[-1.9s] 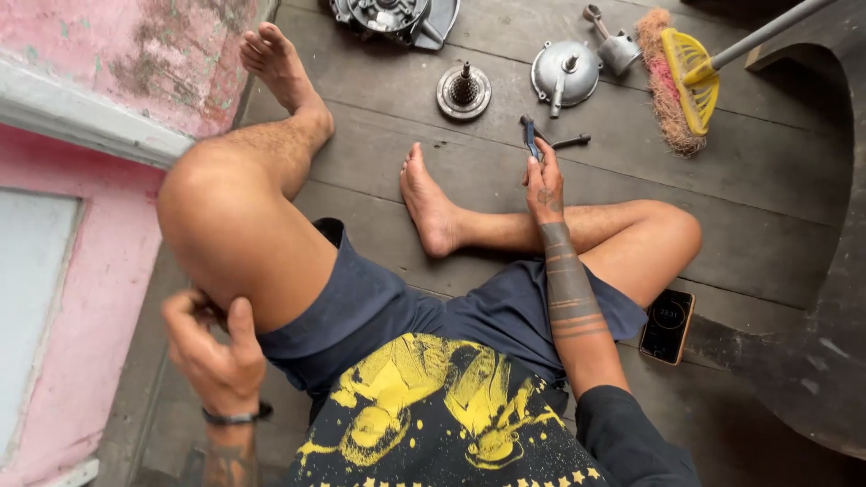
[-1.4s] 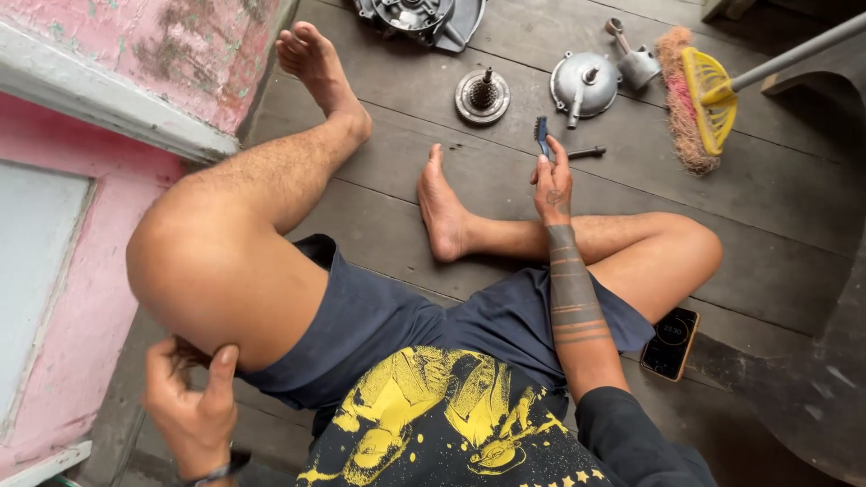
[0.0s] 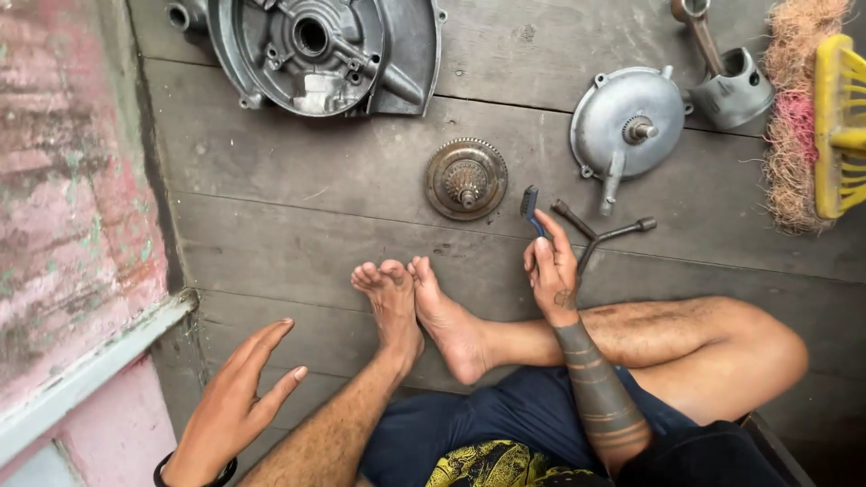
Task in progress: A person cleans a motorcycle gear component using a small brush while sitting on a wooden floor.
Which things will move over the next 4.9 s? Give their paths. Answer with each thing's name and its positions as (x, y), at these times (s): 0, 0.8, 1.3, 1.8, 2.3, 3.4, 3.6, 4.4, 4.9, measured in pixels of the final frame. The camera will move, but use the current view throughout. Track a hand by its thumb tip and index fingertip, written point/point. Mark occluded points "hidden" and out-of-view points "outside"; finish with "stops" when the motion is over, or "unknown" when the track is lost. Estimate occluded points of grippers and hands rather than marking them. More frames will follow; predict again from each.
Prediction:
small blue-handled brush: (536, 222) (557, 257) (538, 307) (512, 321) (480, 281) (487, 278) (482, 274) (483, 269) (486, 268)
left hand: (420, 283)/(383, 257) (432, 282)/(425, 213) (456, 301)/(430, 235) (430, 299)/(414, 254) (422, 294)/(407, 236) (430, 274)/(411, 222) (437, 273)/(408, 215) (425, 263)/(418, 208) (420, 261)/(412, 233)
right hand: (543, 240)/(537, 212) (564, 277)/(556, 248) (543, 324)/(538, 296) (517, 339)/(514, 311) (481, 301)/(485, 266) (494, 300)/(487, 269) (492, 295)/(485, 264) (490, 276)/(489, 245) (494, 276)/(491, 246)

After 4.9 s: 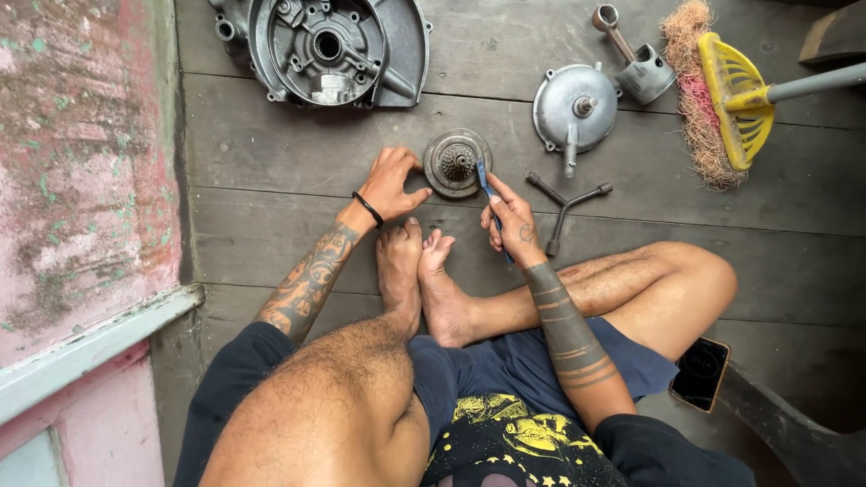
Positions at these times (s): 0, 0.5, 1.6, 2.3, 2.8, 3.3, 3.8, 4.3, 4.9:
metal gear cluster on shaft: (457, 162) (457, 162) (457, 162) (457, 162) (457, 162) (463, 178) stops
left hand: (429, 195)/(419, 172) (421, 194)/(422, 161) (435, 208)/(424, 171) (429, 226)/(428, 219) (435, 222)/(433, 210) (458, 184)/(469, 159) (458, 187)/(468, 177) (462, 180)/(473, 171) (467, 183)/(476, 167)

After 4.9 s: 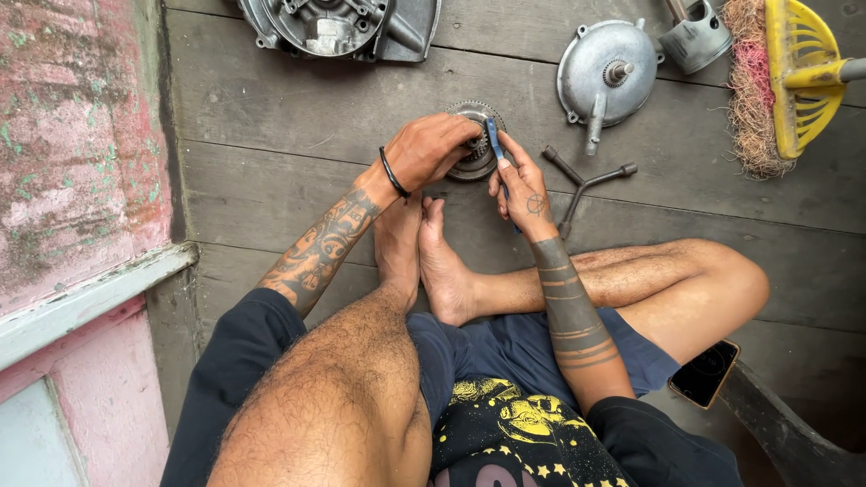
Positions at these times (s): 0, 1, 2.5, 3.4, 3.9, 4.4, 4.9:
small blue-handled brush: (499, 154) (503, 159) (505, 161) (508, 158) (542, 147) (557, 140) (619, 124)
left hand: (470, 147)/(482, 130) (461, 155)/(469, 127) (467, 164)/(467, 124) (469, 171)/(468, 130) (474, 171)/(469, 126) (468, 164)/(457, 120) (478, 180)/(474, 138)
right hand: (507, 162)/(504, 133) (511, 160)/(504, 133) (511, 162)/(506, 133) (513, 160)/(511, 130) (544, 149)/(554, 116) (554, 154)/(569, 125) (592, 145)/(582, 164)

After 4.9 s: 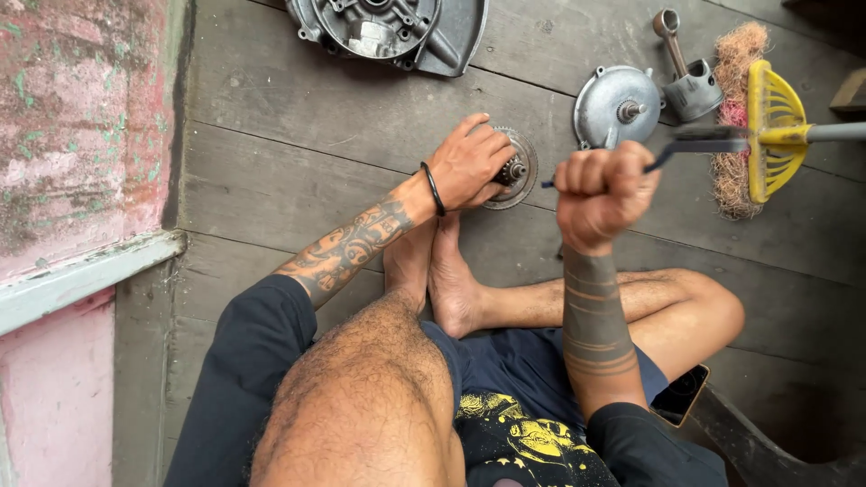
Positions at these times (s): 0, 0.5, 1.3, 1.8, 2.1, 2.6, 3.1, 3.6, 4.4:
small blue-handled brush: (666, 154) (683, 189) (601, 197) (555, 209) (551, 205) (545, 194) (540, 187) (553, 182) (583, 167)
metal gear cluster on shaft: (505, 169) (503, 166) (514, 137) (519, 165) (517, 181) (514, 175) (514, 170) (516, 135) (529, 128)
left hand: (503, 193)/(508, 152) (499, 182)/(509, 156) (510, 154)/(508, 113) (500, 165)/(499, 148) (501, 179)/(501, 173) (495, 165)/(496, 169) (491, 164)/(486, 165) (509, 151)/(507, 112) (490, 142)/(521, 86)
right hand: (642, 169)/(621, 187) (624, 173)/(630, 209) (593, 194)/(579, 210) (531, 217)/(530, 192) (522, 209)/(527, 197) (507, 203)/(517, 194) (508, 195)/(518, 187) (529, 192)/(530, 172) (576, 178)/(580, 160)

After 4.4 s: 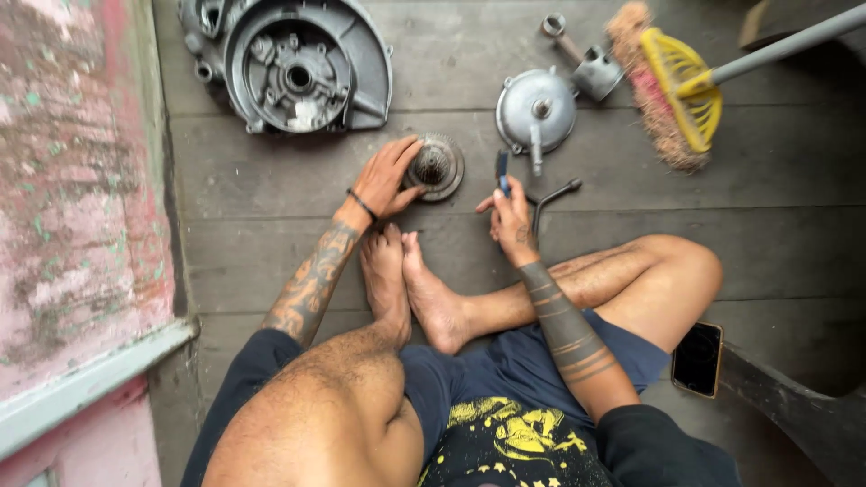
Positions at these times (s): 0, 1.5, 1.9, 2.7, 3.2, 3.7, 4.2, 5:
small blue-handled brush: (503, 181) (475, 185) (485, 166) (483, 164) (471, 170) (489, 183) (534, 190) (514, 198)
left hand: (421, 192)/(421, 143) (409, 180)/(415, 144) (406, 174)/(407, 139) (402, 166)/(399, 135) (401, 193)/(400, 168) (254, 251)/(288, 210) outside outside/(226, 363)
right hand: (501, 192)/(501, 178) (492, 188)/(490, 181) (497, 175)/(495, 166) (497, 172)/(496, 165) (484, 174)/(482, 167) (503, 190)/(501, 182) (553, 202)/(551, 191) (533, 211)/(528, 200)

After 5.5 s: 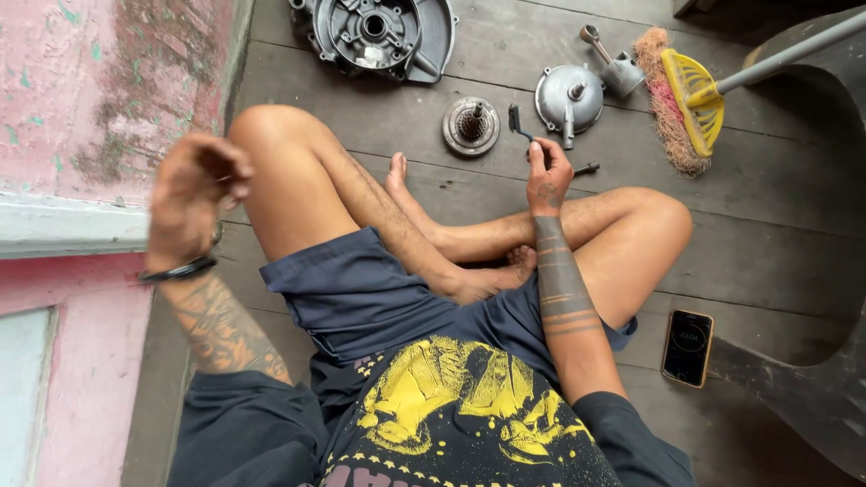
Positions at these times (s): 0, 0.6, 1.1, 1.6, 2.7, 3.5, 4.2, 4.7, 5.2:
small blue-handled brush: (521, 131) (538, 117) (520, 111) (499, 123) (505, 130) (496, 140) (520, 133) (492, 140) (508, 133)
metal gear cluster on shaft: (471, 126) (471, 126) (471, 126) (466, 99) (473, 109) (469, 122) stops
left hand: (176, 160)/(226, 153) (445, 87)/(430, 57) (457, 130)/(443, 71) (460, 134)/(446, 77) (471, 147)/(468, 75) (450, 154)/(453, 76) (450, 147)/(444, 90) (441, 128)/(425, 73) (441, 137)/(430, 89)
right hand: (535, 146)/(531, 141) (552, 131)/(549, 128) (530, 127)/(527, 119) (508, 135)/(507, 126) (515, 145)/(515, 135) (511, 153)/(510, 144) (527, 144)/(527, 137) (507, 150)/(503, 141) (518, 142)/(515, 134)

